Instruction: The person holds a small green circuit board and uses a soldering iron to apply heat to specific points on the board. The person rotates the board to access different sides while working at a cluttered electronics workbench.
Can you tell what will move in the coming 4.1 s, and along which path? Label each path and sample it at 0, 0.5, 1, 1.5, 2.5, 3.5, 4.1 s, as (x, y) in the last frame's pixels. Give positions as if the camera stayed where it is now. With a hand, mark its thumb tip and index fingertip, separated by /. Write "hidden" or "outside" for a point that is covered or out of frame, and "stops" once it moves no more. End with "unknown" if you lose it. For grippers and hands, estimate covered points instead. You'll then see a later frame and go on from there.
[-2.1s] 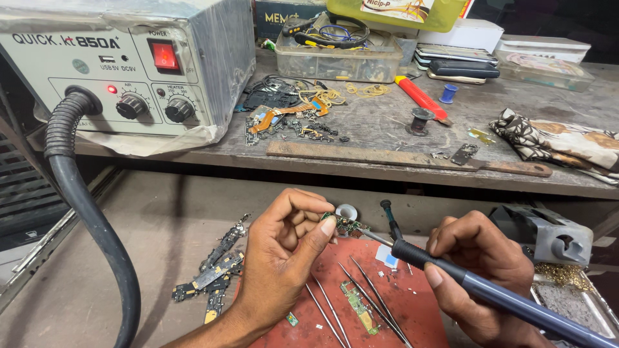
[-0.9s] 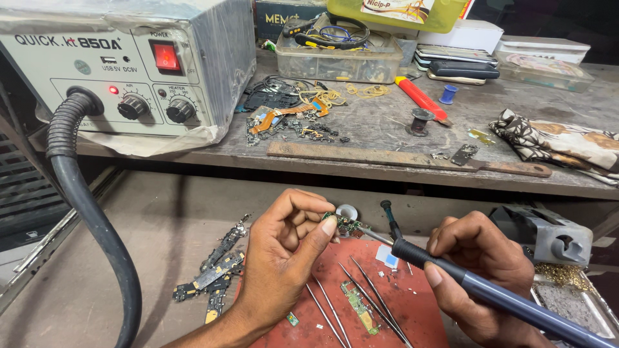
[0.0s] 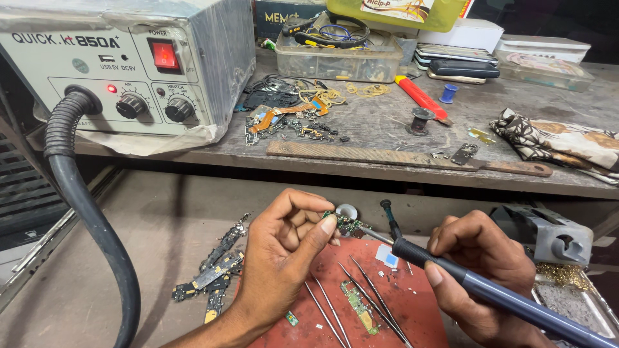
blue-handled soldering iron: (477, 284) (484, 283) (501, 256) (501, 255) (493, 256) (481, 269) (481, 272)
left hand: (332, 225)/(331, 210) (330, 224)/(332, 209) (328, 219)/(331, 207) (327, 218)/(333, 208) stops
right hand: (435, 266)/(442, 254) (443, 268)/(448, 253) (470, 242)/(463, 228) (475, 238)/(463, 231) (465, 249)/(457, 229) (431, 262)/(441, 241) (430, 271)/(439, 251)

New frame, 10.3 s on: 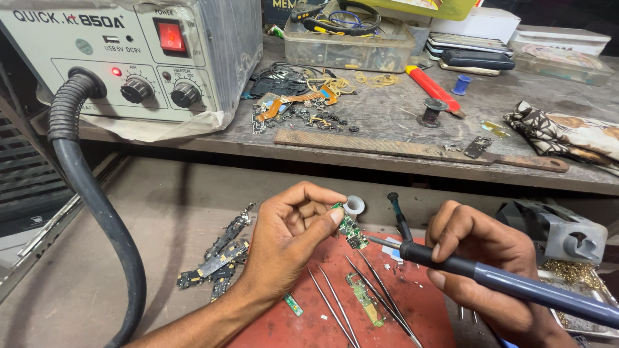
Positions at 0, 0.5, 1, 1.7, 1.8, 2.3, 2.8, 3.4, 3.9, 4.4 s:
small green circuit board: (349, 228) (348, 231) (346, 233) (342, 233) (342, 233) (345, 241) (345, 243) (344, 244) (344, 245) (349, 248)
blue-handled soldering iron: (486, 276) (482, 279) (480, 277) (500, 240) (502, 242) (487, 261) (483, 261) (479, 264) (486, 260) (488, 240)
left hand: (340, 218)/(345, 204) (339, 215)/(348, 203) (338, 216)/(349, 204) (338, 215)/(343, 201) (339, 216)/(344, 202) (345, 221)/(350, 207) (346, 222)/(351, 208) (346, 223)/(350, 209) (345, 224)/(350, 211) (349, 225)/(354, 218)
right hand: (441, 277)/(445, 265) (435, 281)/(440, 267) (434, 281)/(438, 268) (460, 237)/(449, 223) (465, 239)/(451, 229) (441, 259)/(439, 249) (436, 260)/(437, 249) (433, 263)/(434, 253) (442, 262)/(440, 252) (452, 237)/(444, 243)

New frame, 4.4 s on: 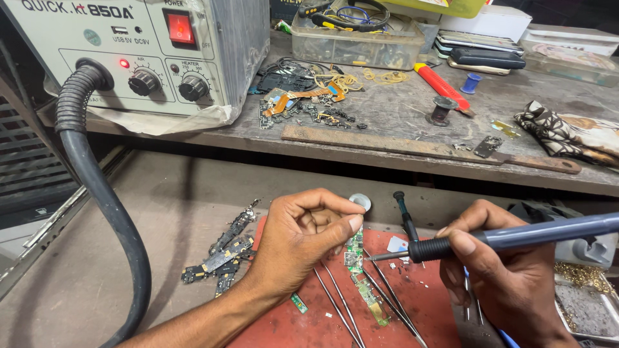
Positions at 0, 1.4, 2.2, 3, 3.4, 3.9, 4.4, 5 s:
blue-handled soldering iron: (495, 240) (486, 276) (487, 291) stops
right hand: (459, 237)/(450, 243) (434, 270)/(436, 259) (432, 284)/(429, 266) (432, 286)/(429, 269) stops

